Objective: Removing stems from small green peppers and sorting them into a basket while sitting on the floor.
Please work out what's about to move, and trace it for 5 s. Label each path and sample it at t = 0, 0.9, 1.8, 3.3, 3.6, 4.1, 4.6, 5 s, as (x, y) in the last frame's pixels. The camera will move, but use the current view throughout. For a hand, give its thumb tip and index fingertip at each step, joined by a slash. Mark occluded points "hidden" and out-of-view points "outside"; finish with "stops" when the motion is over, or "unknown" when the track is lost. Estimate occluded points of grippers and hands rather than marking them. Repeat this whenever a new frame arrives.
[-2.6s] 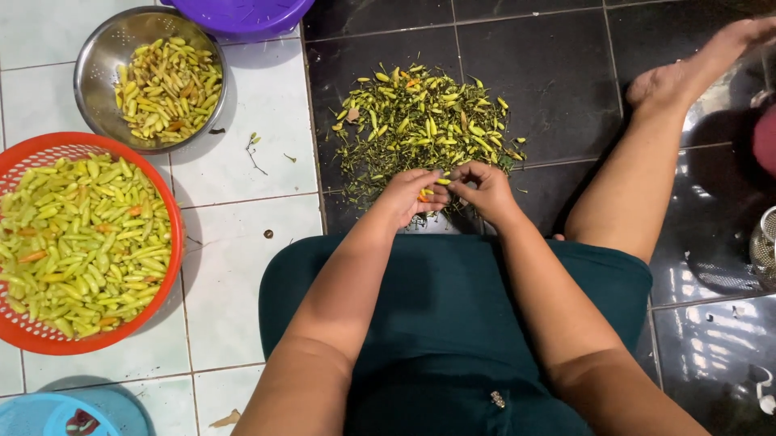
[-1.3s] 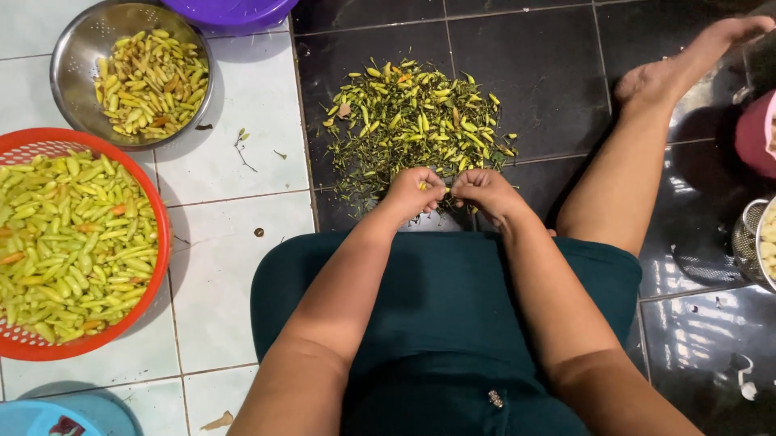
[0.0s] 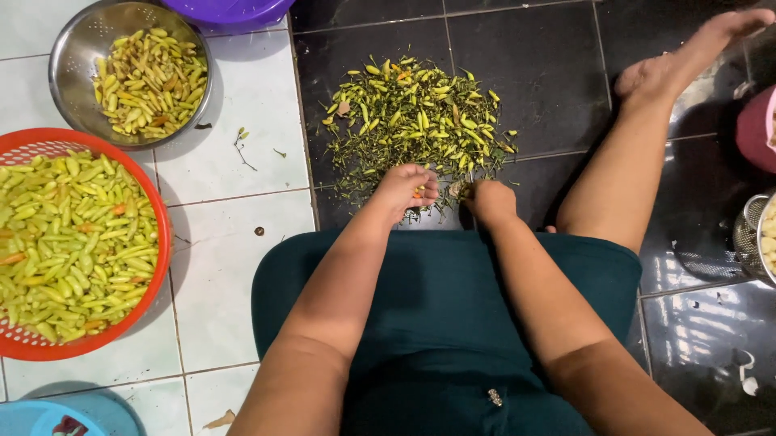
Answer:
handful of green and orange peppers: (420, 191) (419, 180) (419, 178) (417, 180) (415, 177) (409, 174) (411, 177) (412, 179)
left hand: (427, 174)/(432, 176) (440, 180)/(439, 178) (439, 176)/(438, 174) (439, 182)/(436, 179) (439, 174)/(437, 172) (421, 164)/(425, 168) (422, 169)/(424, 173) (411, 172)/(411, 177)
right hand: (466, 200)/(474, 198) (450, 182)/(452, 184) (448, 178)/(450, 178) (442, 180)/(444, 173) (443, 180)/(444, 180) (432, 174)/(441, 174) (432, 174)/(434, 171) (453, 160)/(451, 162)

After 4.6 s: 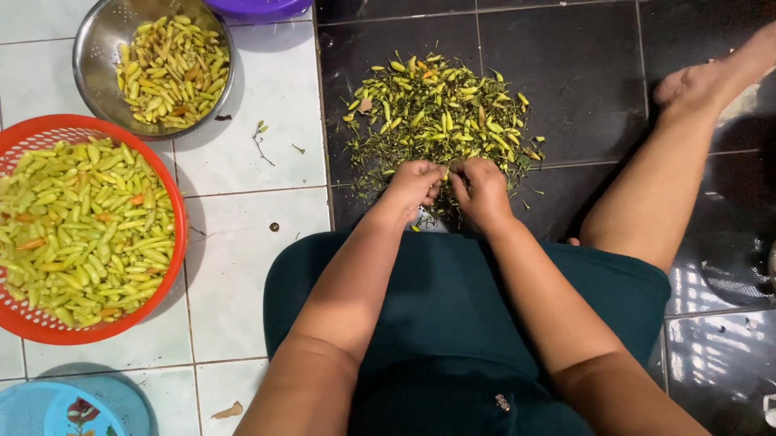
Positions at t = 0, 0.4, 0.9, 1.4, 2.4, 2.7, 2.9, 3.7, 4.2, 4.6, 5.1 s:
handful of green and orange peppers: (431, 178) (432, 181) (391, 222) (383, 214) (321, 192) (311, 182) (262, 178) hidden hidden hidden hidden
left hand: (443, 171)/(444, 175) (432, 173)/(431, 178) (398, 208)/(400, 218) (382, 191)/(396, 200) (308, 172)/(321, 169) (293, 167)/(306, 162) (226, 177)/(253, 155) outside/(32, 259) outside (351, 142)/(352, 140) (367, 129)/(375, 129)
right hand: (453, 177)/(455, 174) (475, 163)/(474, 165) (417, 237)/(420, 225) (420, 223)/(421, 216) (411, 184)/(405, 172) (364, 207)/(357, 200) (386, 211)/(376, 207) (433, 226)/(431, 230) (463, 198)/(461, 202) (472, 152)/(471, 146) (437, 141)/(443, 134)

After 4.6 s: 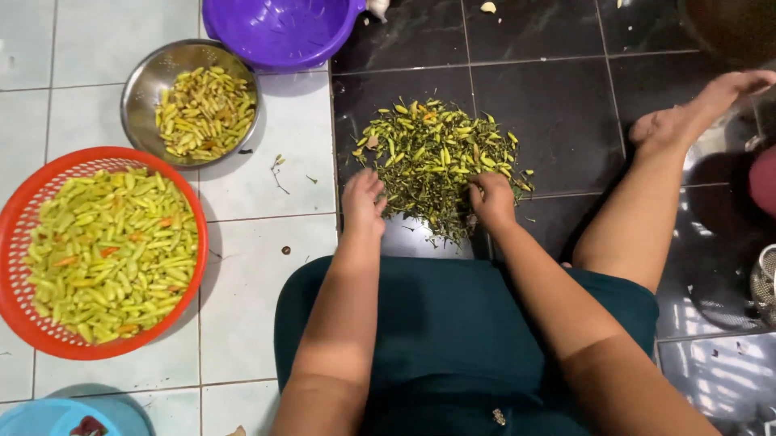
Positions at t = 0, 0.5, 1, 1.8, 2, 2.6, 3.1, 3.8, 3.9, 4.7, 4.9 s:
handful of small green peppers: hidden hidden hidden hidden hidden (412, 189) (409, 199) (407, 199) (408, 202) (423, 213) (421, 197)
left hand: (365, 172)/(366, 171) (379, 161)/(386, 161) (436, 194)/(436, 189) (424, 186)/(424, 182) (411, 177)/(414, 174) (399, 163)/(416, 173) (415, 175)/(418, 185) (411, 184)/(414, 180) (412, 188)/(415, 181) (439, 192)/(440, 195) (440, 195)/(441, 195)
right hand: (472, 183)/(471, 178) (440, 173)/(446, 167) (440, 194)/(445, 192) (448, 189)/(453, 197) (449, 187)/(453, 177) (441, 164)/(438, 157) (445, 183)/(449, 178) (493, 166)/(498, 161) (486, 169)/(492, 162) (459, 181)/(459, 178) (444, 187)/(445, 184)

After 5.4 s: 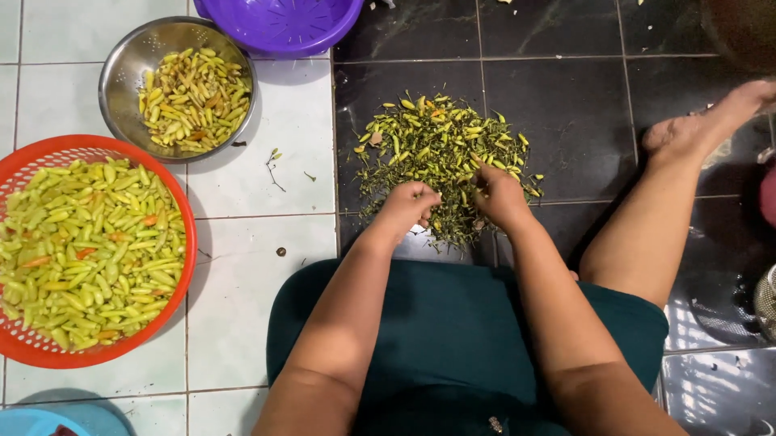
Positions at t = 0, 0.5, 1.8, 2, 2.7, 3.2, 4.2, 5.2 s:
handful of small green peppers: (420, 208) (420, 215) (420, 216) (414, 202) (402, 191) (408, 211) (413, 215) (393, 185)
left hand: (435, 196)/(436, 202) (432, 193)/(435, 197) (437, 198)/(437, 205) (427, 182)/(430, 185) (409, 175)/(413, 172) (428, 186)/(429, 195) (437, 192)/(437, 199) (405, 190)/(406, 189)
right hand: (476, 191)/(475, 183) (466, 194)/(465, 189) (468, 184)/(472, 189) (428, 215)/(426, 202) (429, 231)/(433, 221) (465, 201)/(468, 198) (449, 194)/(454, 186) (426, 201)/(430, 200)

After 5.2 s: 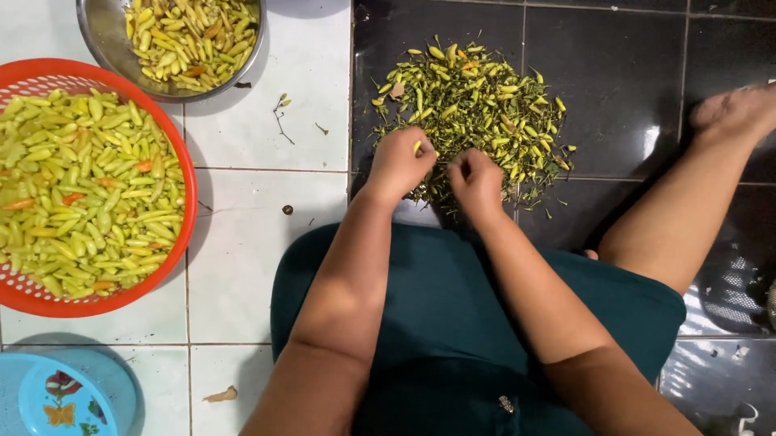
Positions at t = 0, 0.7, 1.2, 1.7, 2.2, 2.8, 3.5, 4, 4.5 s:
handful of small green peppers: (417, 147) (404, 139) (417, 158) (404, 138) (424, 162) (424, 150) (408, 149) (428, 157) (424, 149)
left hand: (430, 152)/(431, 151) (426, 136)/(424, 140) (434, 141)/(434, 141) (420, 142)/(424, 142) (445, 176)/(440, 173) (442, 153)/(440, 152) (419, 128)/(424, 124) (455, 164)/(449, 160) (446, 153)/(446, 151)
right hand: (450, 166)/(455, 166) (432, 173)/(434, 164) (460, 153)/(463, 140) (444, 190)/(447, 183) (452, 180)/(456, 170) (461, 155)/(465, 159) (463, 185)/(462, 170) (468, 161)/(468, 153) (468, 160)/(468, 152)

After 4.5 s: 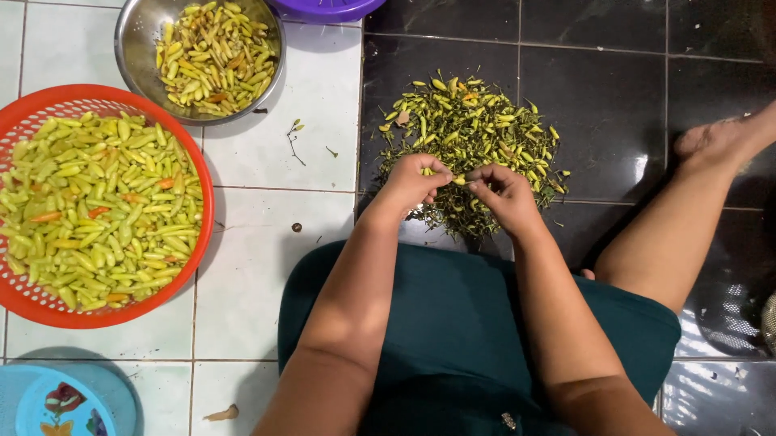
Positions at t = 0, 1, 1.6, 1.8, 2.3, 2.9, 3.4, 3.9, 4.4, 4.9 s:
handful of small green peppers: (428, 172) (207, 94) (368, 184) (380, 185) (411, 187) (414, 191) (407, 189) (412, 197) stops
left hand: (449, 176)/(448, 174) (182, 64)/(191, 68) (376, 161)/(378, 152) (420, 189)/(418, 186) (434, 190)/(432, 188) (437, 195)/(433, 194) (418, 173)/(421, 171) (430, 180)/(433, 178) (445, 200)/(442, 199) (430, 177)/(436, 180)
right hand: (469, 182)/(469, 175) (466, 203)/(474, 204) (414, 193)/(418, 183) (442, 192)/(446, 187) (440, 205)/(453, 190) (444, 199)/(450, 205) (488, 171)/(501, 167) (479, 180)/(484, 177) (449, 189)/(455, 199) (436, 211)/(441, 206)

